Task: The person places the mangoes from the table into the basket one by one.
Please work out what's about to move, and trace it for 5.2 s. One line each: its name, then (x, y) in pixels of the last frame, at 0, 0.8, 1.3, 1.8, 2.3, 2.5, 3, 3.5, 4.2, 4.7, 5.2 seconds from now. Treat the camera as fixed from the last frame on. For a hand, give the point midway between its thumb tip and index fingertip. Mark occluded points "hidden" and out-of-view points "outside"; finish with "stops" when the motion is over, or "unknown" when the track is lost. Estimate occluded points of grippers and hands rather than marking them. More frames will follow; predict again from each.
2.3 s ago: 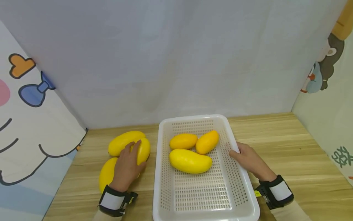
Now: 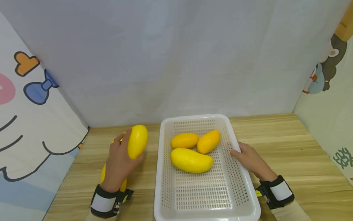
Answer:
large plump yellow mango: (136, 143) (135, 141) (135, 141) (139, 144) (144, 147) (147, 149) (160, 152) (170, 153) (188, 155) (197, 160) (202, 162)
left hand: (137, 140) (135, 138) (135, 139) (139, 141) (144, 144) (148, 146) (160, 150) (170, 151) (187, 153) (196, 157) (201, 160)

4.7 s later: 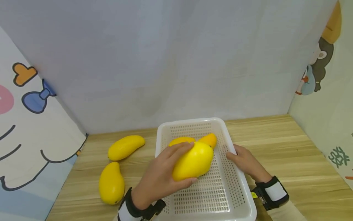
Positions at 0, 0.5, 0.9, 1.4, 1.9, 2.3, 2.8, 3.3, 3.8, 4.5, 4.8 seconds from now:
large plump yellow mango: (192, 162) (198, 165) (205, 167) (209, 174) (208, 177) (207, 183) (206, 187) (204, 189) (202, 190) (200, 190) (200, 191)
left hand: (191, 159) (196, 162) (202, 162) (207, 167) (204, 172) (205, 177) (207, 184) (205, 187) (203, 188) stops

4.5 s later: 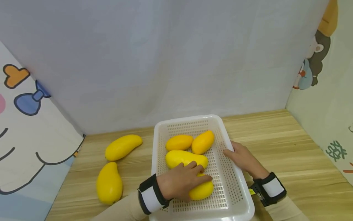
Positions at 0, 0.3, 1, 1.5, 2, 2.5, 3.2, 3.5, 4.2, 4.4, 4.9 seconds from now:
left hand: (199, 186) (199, 186) (198, 185) (199, 184) (198, 184) (198, 185) (199, 178) (198, 170) (178, 154) (170, 151) (158, 150)

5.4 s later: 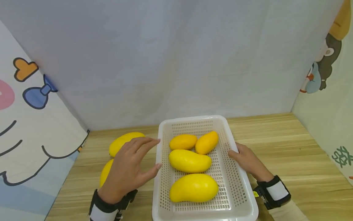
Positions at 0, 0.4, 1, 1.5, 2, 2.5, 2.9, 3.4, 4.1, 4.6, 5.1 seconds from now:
curved tapered yellow mango: (106, 173) (106, 173) (106, 173) (106, 173) (106, 173) (106, 173) (117, 183) (117, 181) (124, 176) (127, 176) (128, 172)
left hand: (158, 150) (152, 149) (141, 146) (126, 142) (113, 144) (113, 154) (117, 161) (118, 164) (129, 163) (134, 164) (135, 160)

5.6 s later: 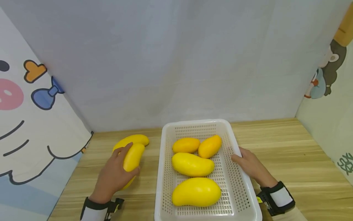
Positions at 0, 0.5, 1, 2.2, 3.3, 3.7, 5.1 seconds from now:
curved tapered yellow mango: (131, 164) (130, 162) (135, 161) (148, 165) (163, 164) (169, 161) (192, 142)
left hand: (136, 152) (135, 150) (138, 150) (151, 156) (166, 158) (169, 156) (189, 139)

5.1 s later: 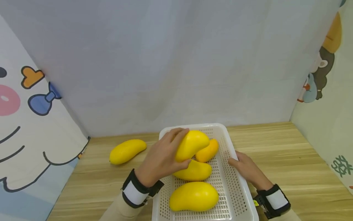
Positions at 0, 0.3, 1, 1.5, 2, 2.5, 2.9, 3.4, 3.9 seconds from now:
curved tapered yellow mango: (189, 146) (190, 144) (196, 144) (194, 144) (193, 146) (192, 145) (192, 142) (190, 140) (189, 139)
left hand: (186, 143) (188, 141) (193, 141) (193, 140) (191, 142) (190, 142) (189, 139) (187, 138) (186, 136)

